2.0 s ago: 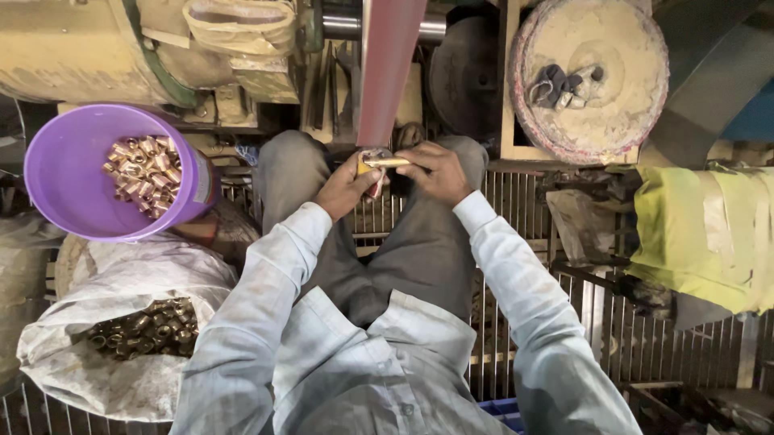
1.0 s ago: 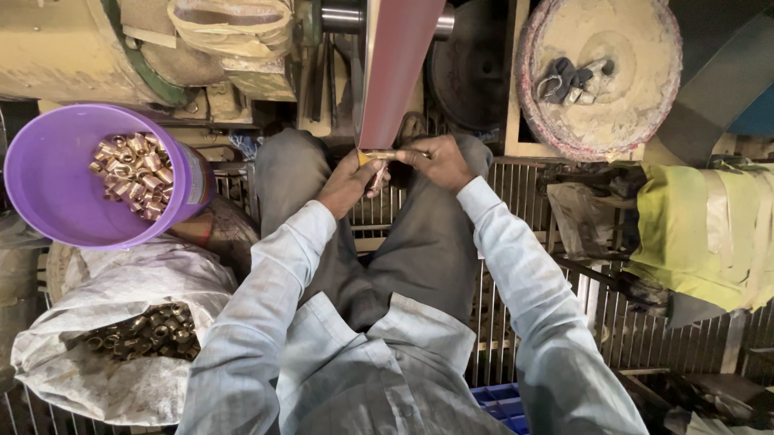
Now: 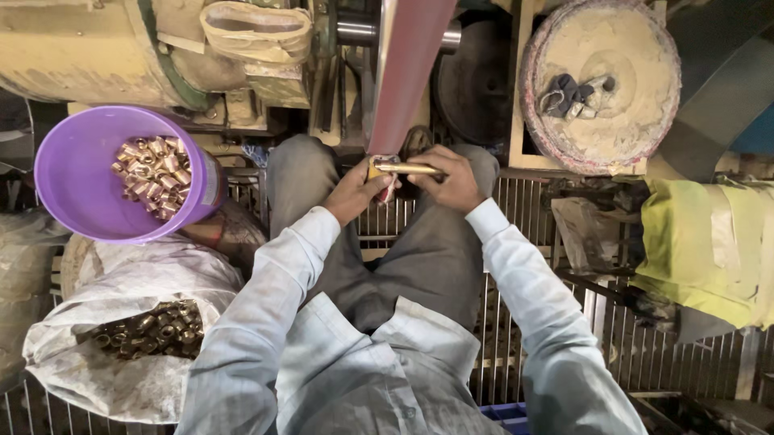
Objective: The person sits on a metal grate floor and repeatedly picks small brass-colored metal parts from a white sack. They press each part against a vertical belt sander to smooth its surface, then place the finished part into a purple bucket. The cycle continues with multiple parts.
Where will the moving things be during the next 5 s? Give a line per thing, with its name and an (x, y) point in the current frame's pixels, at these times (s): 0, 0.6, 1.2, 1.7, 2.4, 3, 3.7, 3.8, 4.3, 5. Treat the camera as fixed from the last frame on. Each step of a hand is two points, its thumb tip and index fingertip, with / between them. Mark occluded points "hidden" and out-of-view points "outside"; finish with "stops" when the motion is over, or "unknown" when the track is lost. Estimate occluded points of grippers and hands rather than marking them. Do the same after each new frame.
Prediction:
long brass holder rod: (414, 169) (402, 164) (353, 264) (290, 273) (310, 272) (317, 282) (294, 309) (299, 311) (354, 279) (373, 266)
small brass fitting: (386, 167) (380, 163) (330, 251) hidden hidden hidden hidden hidden hidden hidden
small brass fitting: hidden hidden hidden hidden hidden hidden (167, 318) (222, 299) (329, 275) (351, 262)
left hand: (388, 177)/(395, 164) (387, 170)/(392, 167) (331, 242)/(339, 236) (122, 226)/(155, 229) (10, 246)/(43, 248) (193, 288)/(182, 278) (162, 329)/(186, 310) (213, 312)/(239, 291) (324, 279)/(335, 263) (330, 246)/(341, 237)
right hand: (412, 180)/(411, 160) (407, 165)/(406, 163) (357, 254)/(349, 280) (296, 286)/(311, 277) (322, 284)/(313, 286) (321, 299)/(323, 285) (302, 322)/(297, 300) (307, 321)/(305, 299) (354, 292)/(360, 274) (378, 277)/(384, 259)

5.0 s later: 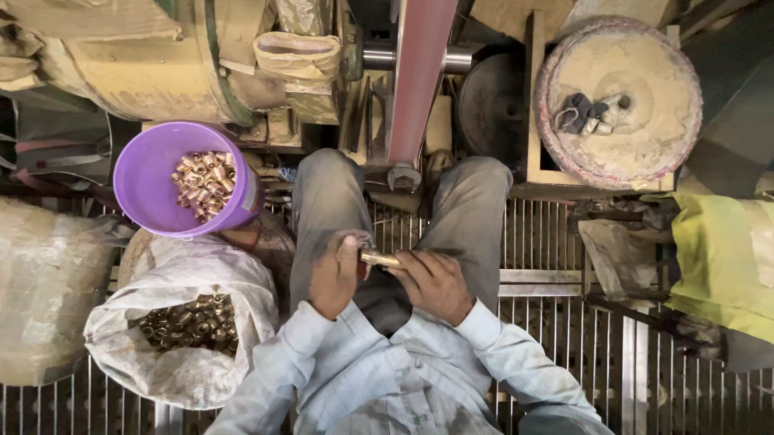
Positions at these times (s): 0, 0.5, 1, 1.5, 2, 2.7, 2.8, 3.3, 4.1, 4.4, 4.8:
long brass holder rod: (389, 261) (397, 246) (406, 255) (400, 249) (403, 249) (434, 248) (436, 237) (433, 183) (428, 173) stops
small brass fitting: (369, 256) (385, 242) (389, 246) (387, 243) (393, 245) (404, 239) (405, 229) (407, 182) (404, 172) stops
left hand: (349, 240)/(360, 235) (379, 228)/(378, 234) (380, 226)/(382, 231) (382, 234)/(380, 229) (382, 224)/(385, 229) (405, 249)/(407, 228) (406, 241)/(408, 217) (410, 187)/(415, 187) (408, 177)/(413, 179) stops
right hand: (393, 271)/(399, 253) (398, 255)/(401, 241) (401, 245)/(399, 261) (393, 256)/(391, 242) (402, 249)/(398, 247) (431, 257)/(429, 237) (436, 248)/(434, 228) (431, 192)/(432, 173) (428, 180)/(429, 164) stops

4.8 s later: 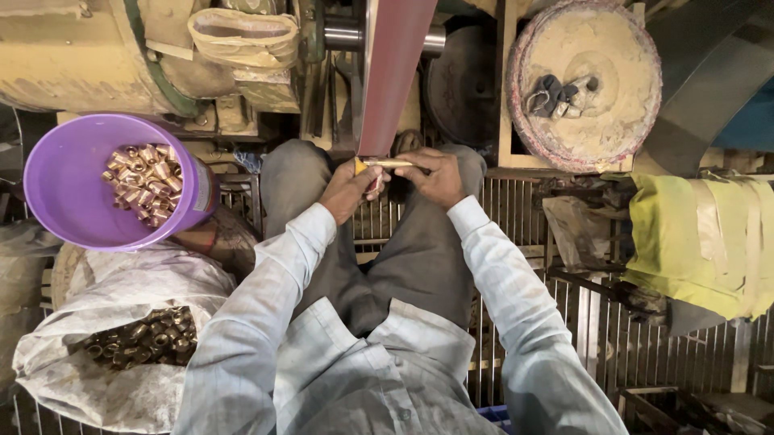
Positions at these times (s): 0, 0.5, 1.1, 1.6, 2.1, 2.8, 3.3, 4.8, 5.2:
right hand: (398, 170)/(399, 155) (397, 168)/(397, 154) (397, 161)/(395, 162) (401, 153)/(397, 167) (399, 180)/(401, 161) (395, 168)/(396, 156) (395, 164)/(395, 160) (393, 171)/(394, 153) (393, 170)/(393, 158)

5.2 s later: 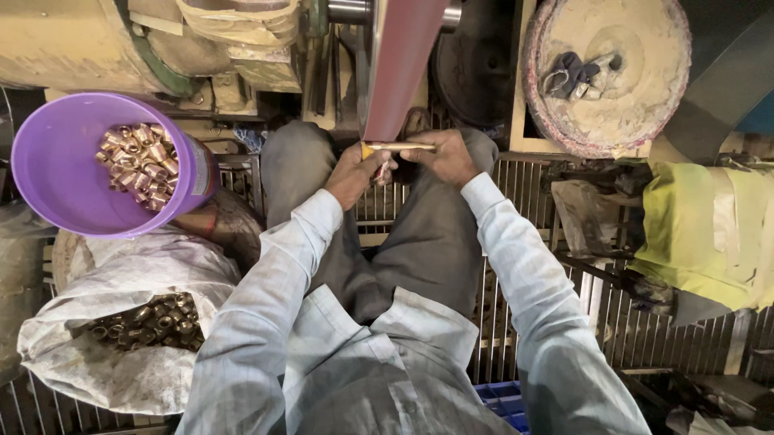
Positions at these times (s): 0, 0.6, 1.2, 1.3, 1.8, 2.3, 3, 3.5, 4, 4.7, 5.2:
long brass holder rod: (406, 146) (393, 192) (408, 234) (396, 238) (354, 290) (350, 292) (367, 270) (389, 272) (415, 264) (431, 280) (417, 215)
small brass fitting: (377, 146) (368, 186) (372, 226) (363, 229) hidden hidden hidden hidden hidden hidden hidden
small brass fitting: hidden hidden hidden hidden hidden hidden hidden hidden (387, 286) (390, 272) (401, 208)
left hand: (386, 152)/(392, 151) (380, 202)/(381, 183) (381, 243)/(385, 217) (367, 241)/(375, 218) (327, 254)/(335, 255) (221, 240)/(245, 252) (165, 300)/(147, 312) (273, 306)/(280, 289) (387, 306)/(376, 278) (384, 292)/(388, 265) (394, 218)/(403, 204)
right hand: (404, 154)/(404, 140) (413, 188)/(409, 212) (407, 246)/(409, 229) (400, 252)/(397, 241) (366, 258)/(331, 290) (353, 287)/(340, 312) (382, 272)/(349, 270) (398, 282)/(383, 268) (430, 267)/(406, 262) (423, 292)/(417, 266) (425, 227)/(429, 205)

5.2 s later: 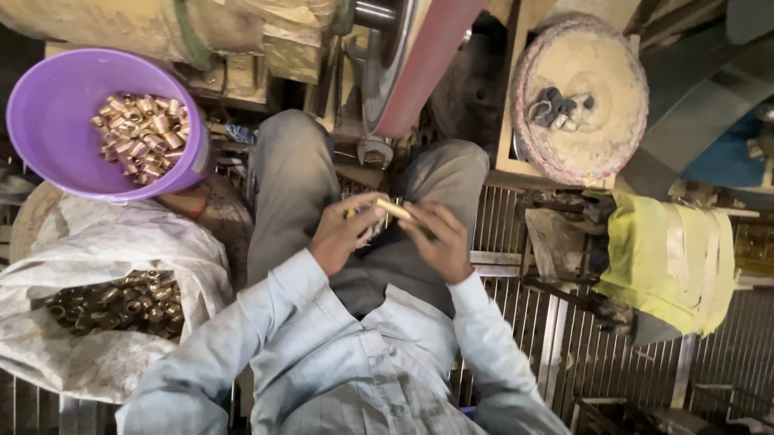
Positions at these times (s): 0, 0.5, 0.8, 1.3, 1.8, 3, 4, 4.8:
long brass holder rod: (398, 211) (405, 166) (403, 159) (401, 158) (398, 160) (405, 168) (391, 256) (356, 248)
small brass fitting: (383, 204) (385, 155) (386, 150) (383, 149) (383, 150) (384, 151) (360, 250) (346, 279)
left hand: (377, 212)/(385, 201) (384, 160)/(389, 162) (382, 155)/(387, 157) (382, 152)/(386, 157) (381, 152)/(386, 159) (377, 152)/(384, 160) (353, 235)/(376, 246) (336, 293)/(342, 264)
right hand: (404, 224)/(410, 203) (405, 172)/(410, 159) (405, 167)/(410, 155) (402, 168)/(407, 151) (405, 166)/(403, 158) (415, 156)/(398, 175) (388, 262)/(391, 244) (366, 240)/(347, 234)

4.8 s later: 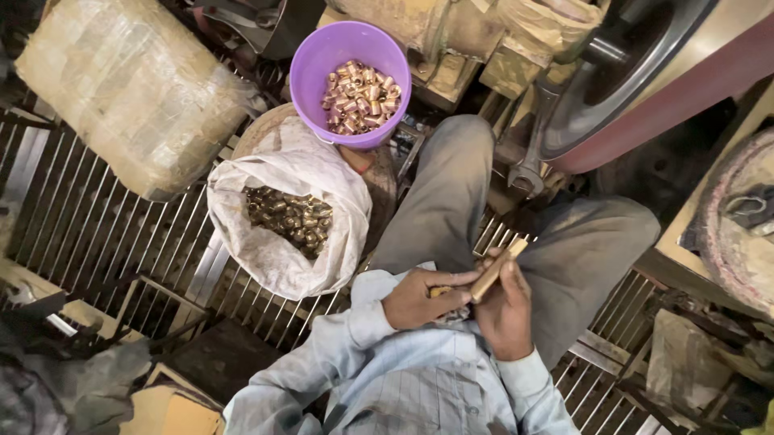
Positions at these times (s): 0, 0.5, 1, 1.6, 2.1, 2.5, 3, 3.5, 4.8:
long brass holder rod: (498, 268) (488, 247) (467, 249) (467, 266) (501, 294) (507, 283) (497, 272) (509, 276) (557, 216)
small brass fitting: hidden hidden hidden (431, 253) (485, 284) (491, 269) (488, 265) (495, 262) (539, 205)
left hand: (465, 298)/(478, 277) (296, 197)/(282, 189) (298, 191)/(287, 186) (426, 265)/(435, 240) (478, 293)/(494, 274) (461, 229)/(462, 213) (487, 242)/(481, 254) (490, 236)/(483, 247) (535, 213)/(536, 219)
right hand: (512, 265)/(492, 253) (492, 253)/(473, 246) (458, 258)/(450, 242) (469, 282)/(479, 259) (498, 307)/(506, 286) (500, 291)/(518, 275) (500, 284)/(505, 268) (499, 276)/(503, 257) (560, 222)/(568, 209)

